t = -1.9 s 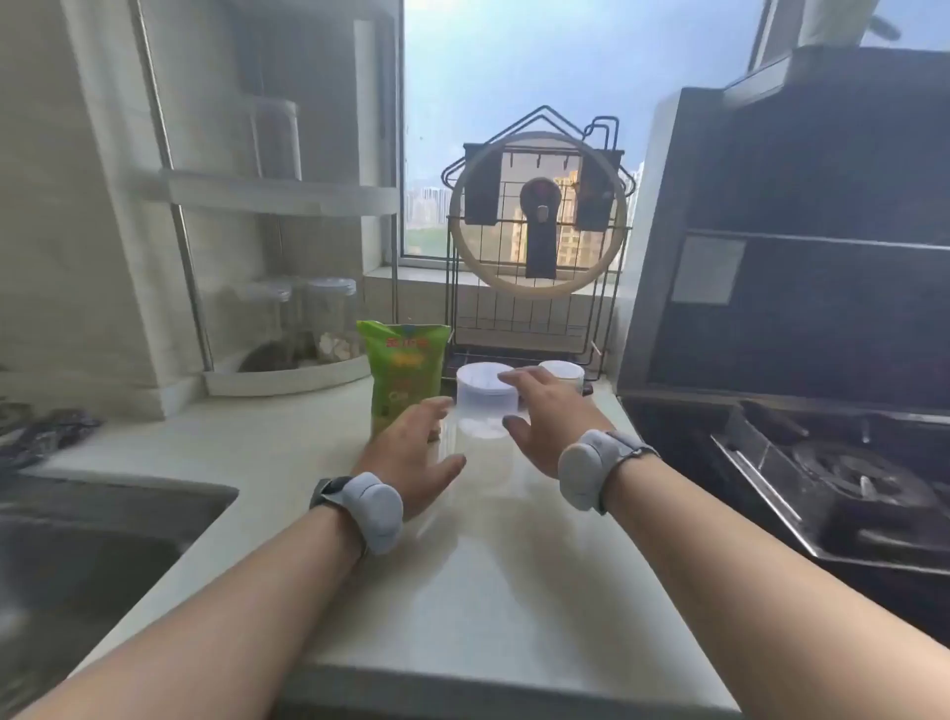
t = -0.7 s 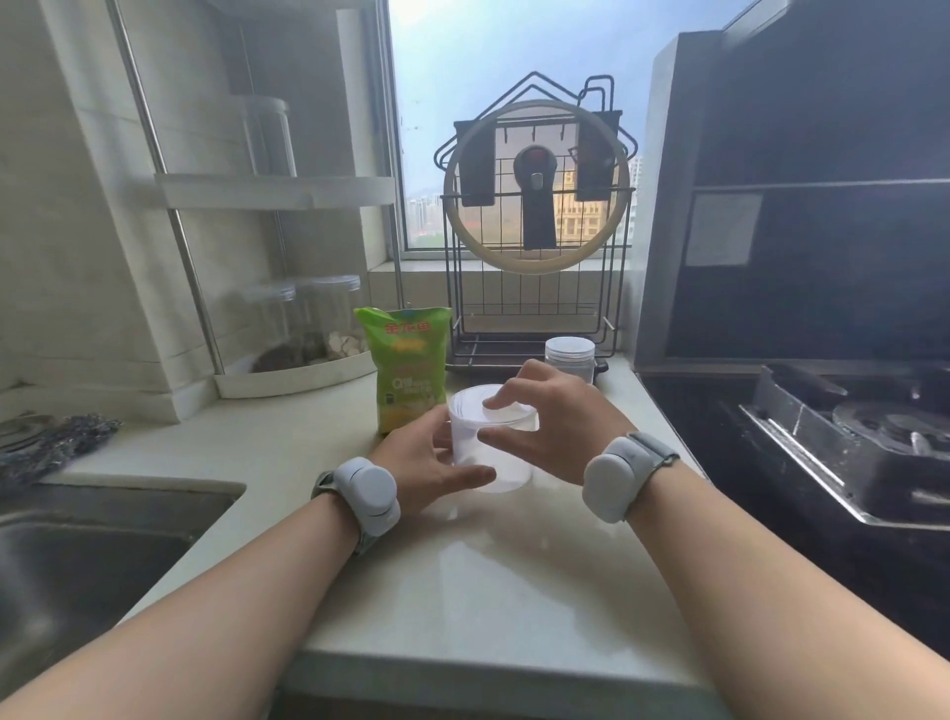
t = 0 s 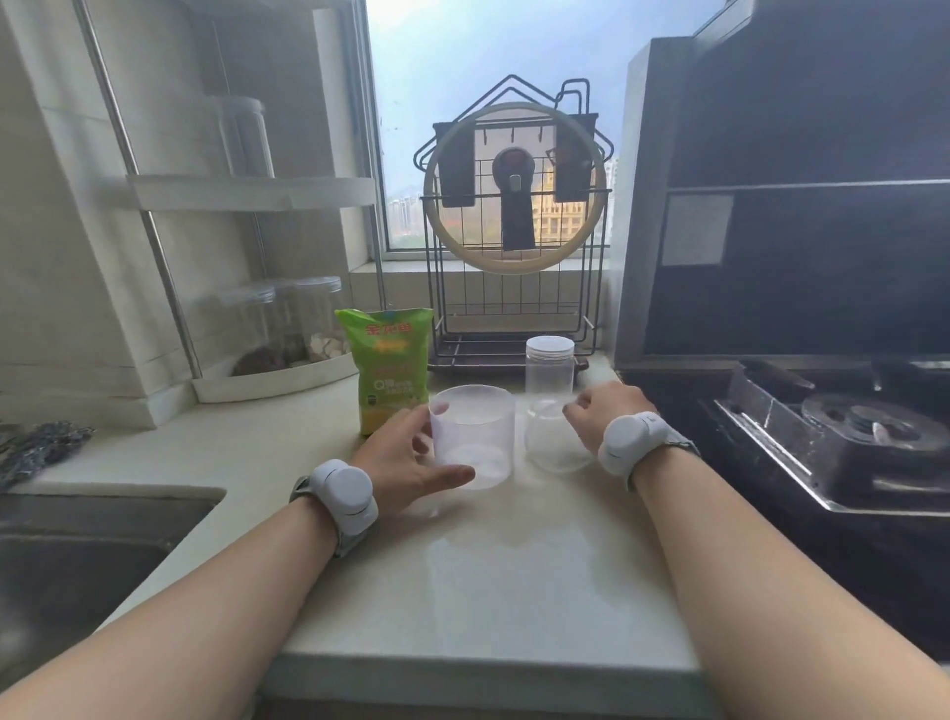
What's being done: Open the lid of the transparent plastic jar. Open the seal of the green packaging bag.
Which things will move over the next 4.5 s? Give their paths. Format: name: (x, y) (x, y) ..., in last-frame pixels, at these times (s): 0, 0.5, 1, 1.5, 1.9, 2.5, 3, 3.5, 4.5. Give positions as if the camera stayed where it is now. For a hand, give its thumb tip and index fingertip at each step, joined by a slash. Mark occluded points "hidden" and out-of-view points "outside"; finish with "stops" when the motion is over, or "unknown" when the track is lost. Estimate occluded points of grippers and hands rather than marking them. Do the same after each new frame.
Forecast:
wide translucent jar lid: (560, 439) (580, 448) stops
green packaging bag: (390, 371) (390, 371) (390, 371) (392, 370) (392, 385) (385, 399) stops
small dark green clip: hidden hidden (388, 317) (388, 317) (378, 327) (362, 333) (477, 334) (580, 335) hidden
left hand: (472, 468)/(447, 401) (465, 461)/(456, 406) (393, 395)/(330, 356) (421, 407)/(357, 367) (412, 428)/(388, 398) (385, 454)/(388, 400) (401, 442)/(396, 397) (404, 438)/(397, 391) (406, 428)/(395, 386)
right hand: (575, 410)/(578, 425) (591, 400)/(584, 402) (564, 389)/(552, 395) (558, 385)/(546, 384) (549, 364)/(540, 363) (377, 325)/(369, 321) (386, 290)/(378, 292) (592, 343)/(586, 337) (462, 291)/(462, 292)

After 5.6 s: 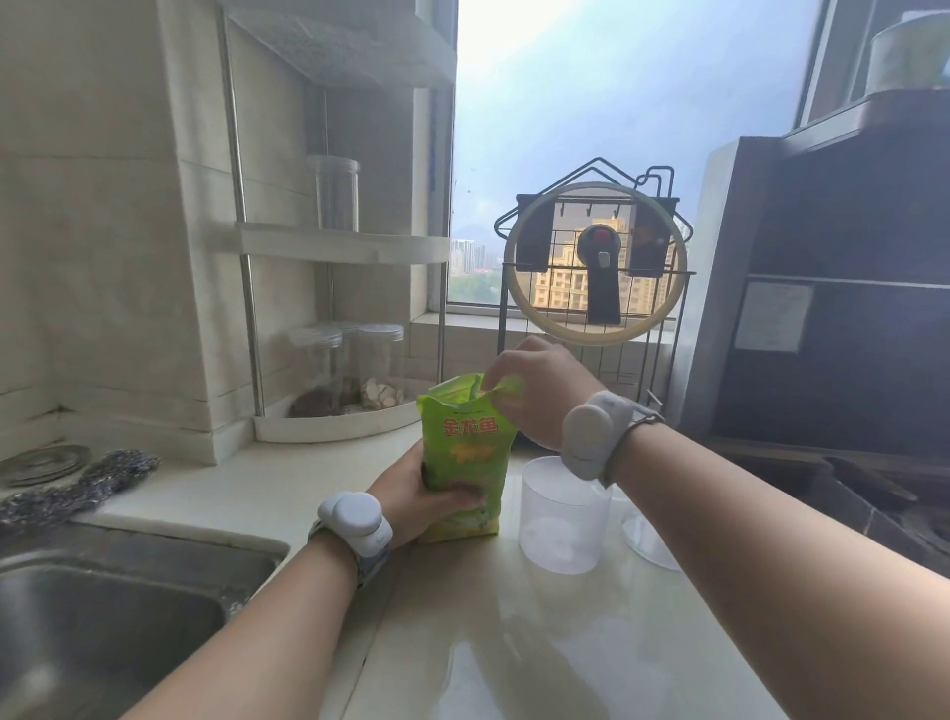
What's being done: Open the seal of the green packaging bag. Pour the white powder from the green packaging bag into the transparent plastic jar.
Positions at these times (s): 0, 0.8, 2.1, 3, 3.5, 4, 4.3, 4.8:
green packaging bag: (465, 459) (461, 455) (460, 460) (451, 458) (458, 450) (458, 443) stops
left hand: (482, 500)/(471, 448) (482, 510)/(452, 433) (459, 523)/(467, 466) (413, 506)/(447, 460) (424, 491)/(450, 449) (421, 477)/(451, 440) (425, 472)/(452, 437) (426, 470)/(451, 437)
right hand: (493, 389)/(482, 393) (552, 403)/(555, 382) (544, 524)/(575, 448) (540, 527)/(563, 456) stops

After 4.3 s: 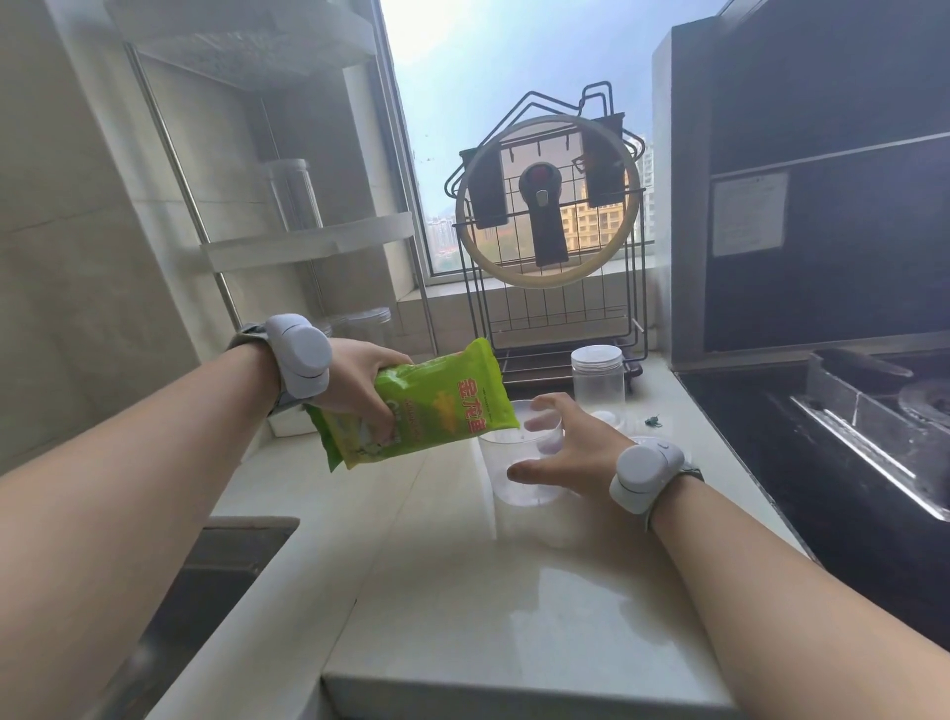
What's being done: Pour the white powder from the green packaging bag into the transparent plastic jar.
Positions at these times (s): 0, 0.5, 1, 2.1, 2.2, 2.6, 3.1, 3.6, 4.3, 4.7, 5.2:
left hand: (388, 437)/(413, 402) (388, 436)/(412, 402) (384, 432)/(411, 397) (387, 425)/(414, 392) (387, 425)/(413, 392) (386, 424)/(414, 391) (386, 419)/(413, 388) (386, 415)/(411, 385) stops

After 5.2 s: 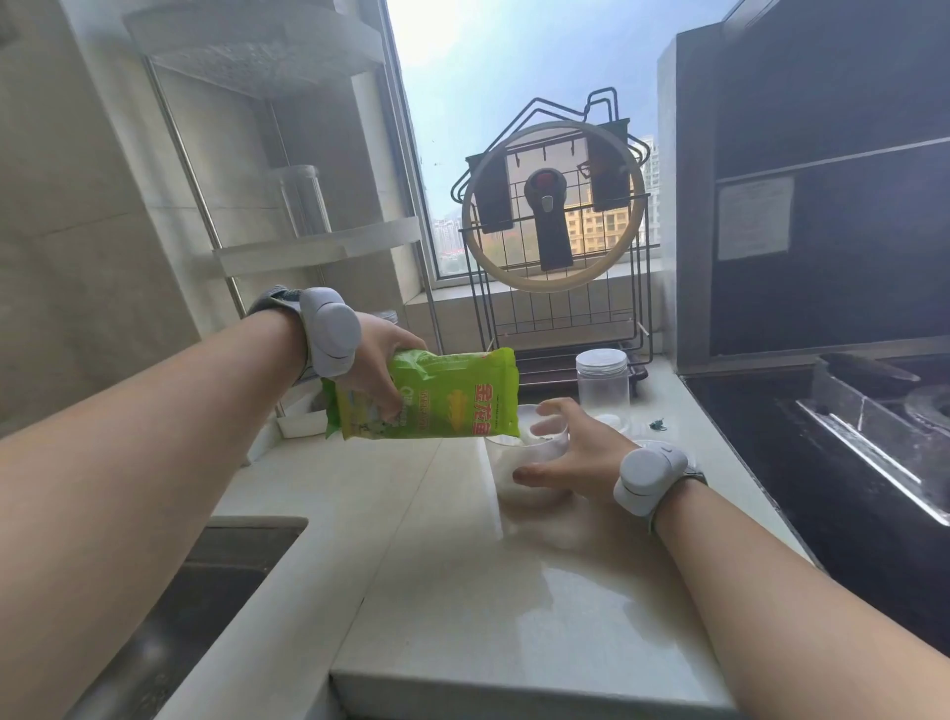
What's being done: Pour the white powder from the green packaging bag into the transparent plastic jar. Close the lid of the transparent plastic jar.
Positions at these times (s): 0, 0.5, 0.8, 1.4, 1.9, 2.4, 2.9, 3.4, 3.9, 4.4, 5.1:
green packaging bag: (425, 395) (424, 393) (423, 395) (419, 405) (425, 429) (433, 421) (441, 427) (393, 438) (409, 393) (425, 410) (422, 409)
left hand: (394, 411)/(420, 381) (394, 412)/(418, 382) (395, 412)/(418, 382) (391, 434)/(417, 399) (403, 468)/(430, 415) (421, 459)/(436, 412) (429, 455)/(435, 409) (419, 485)/(425, 433) (439, 429)/(433, 397) (454, 436)/(399, 386) (515, 466)/(491, 396)
right hand: (515, 470)/(536, 407) (514, 472)/(537, 407) (515, 471)/(536, 407) (514, 471)/(535, 407) (514, 471)/(536, 407) (519, 470)/(538, 407) (517, 472)/(534, 408) (517, 471)/(535, 408) (514, 471)/(534, 408) (515, 475)/(537, 405) (601, 416)/(604, 406)

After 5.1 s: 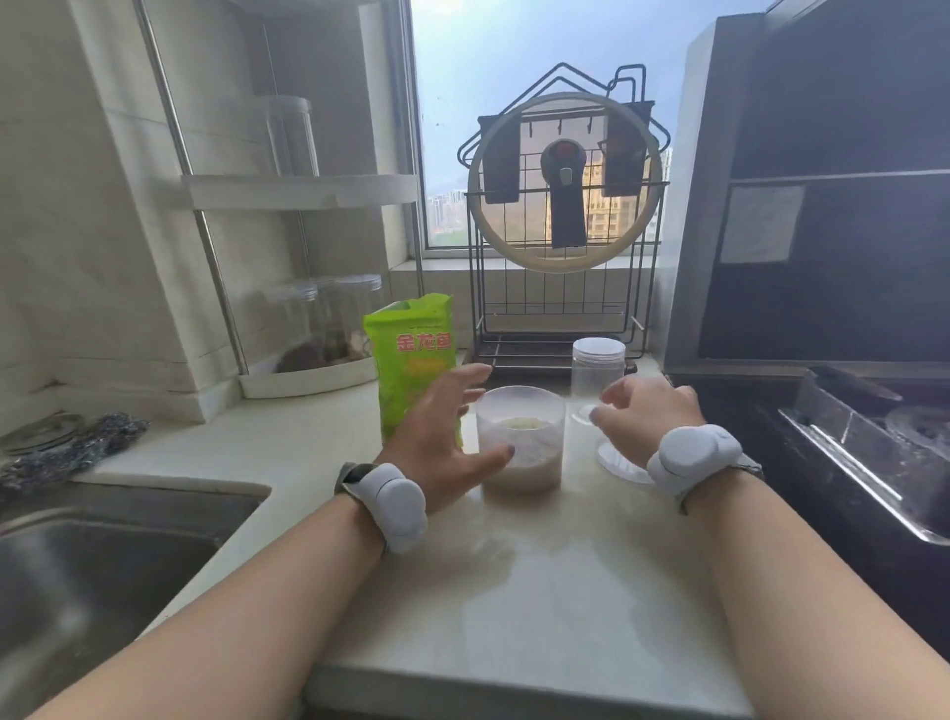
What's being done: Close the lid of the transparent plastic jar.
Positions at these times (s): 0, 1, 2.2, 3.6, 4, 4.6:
wide translucent plastic jar: (521, 441) (522, 440) (523, 441) (528, 395) (509, 382) (509, 382)
wide translucent jar lid: (629, 460) (618, 418) (521, 403) (527, 374) (517, 361) (517, 361)
left hand: (510, 449)/(490, 373) (542, 472)/(502, 399) (516, 400)/(511, 382) (503, 447)/(505, 419) stops
right hand: (599, 406)/(600, 396) (594, 407)/(618, 368) (526, 414)/(511, 389) (553, 438)/(534, 429) (552, 436)/(532, 409) (620, 379)/(616, 329)

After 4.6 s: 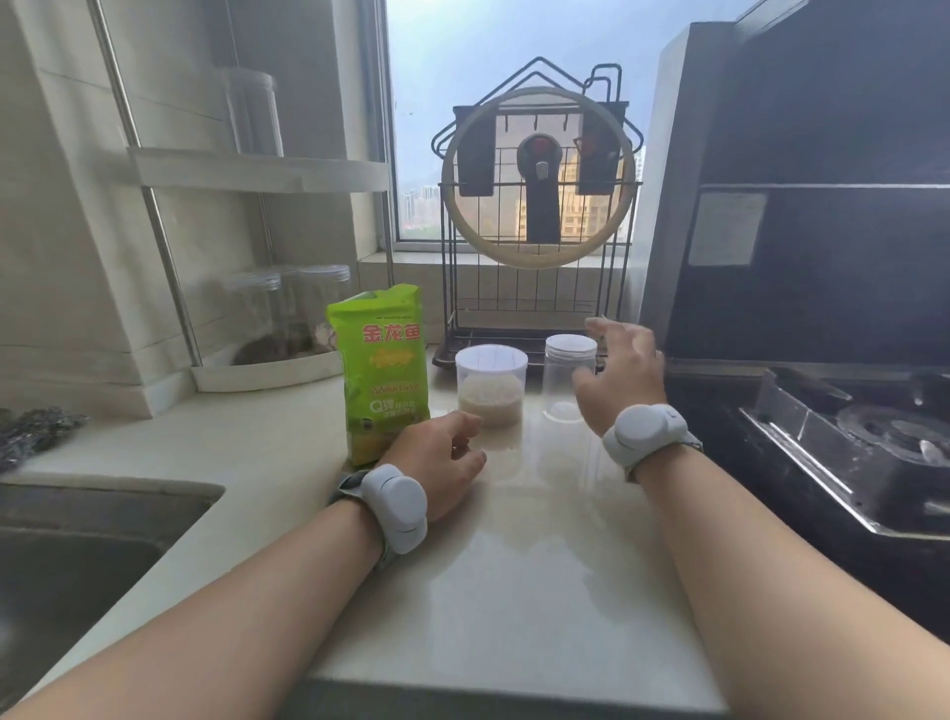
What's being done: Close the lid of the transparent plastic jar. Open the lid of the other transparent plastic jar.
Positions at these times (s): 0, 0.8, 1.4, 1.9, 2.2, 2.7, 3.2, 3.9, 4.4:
narrow clear plastic jar: (568, 382) (558, 394) (504, 435) stops
small whitish screw lid: (570, 346) (561, 354) (506, 384) (501, 381) (504, 382) (502, 381) (504, 382) (530, 357) (553, 426)
left hand: (478, 447)/(479, 417) (481, 453)/(484, 420) (518, 456)/(492, 406) (514, 450)/(487, 412) (515, 449)/(491, 407) (514, 449)/(492, 414) (513, 452)/(494, 412) (513, 451)/(493, 415) (487, 415)/(466, 369)
right hand: (592, 376)/(588, 326) (542, 368)/(567, 355) (479, 399)/(513, 378) (489, 396)/(503, 378) (484, 394)/(499, 374) (501, 392)/(494, 369) (485, 395)/(493, 360) (519, 355)/(526, 341) (546, 430)/(562, 417)

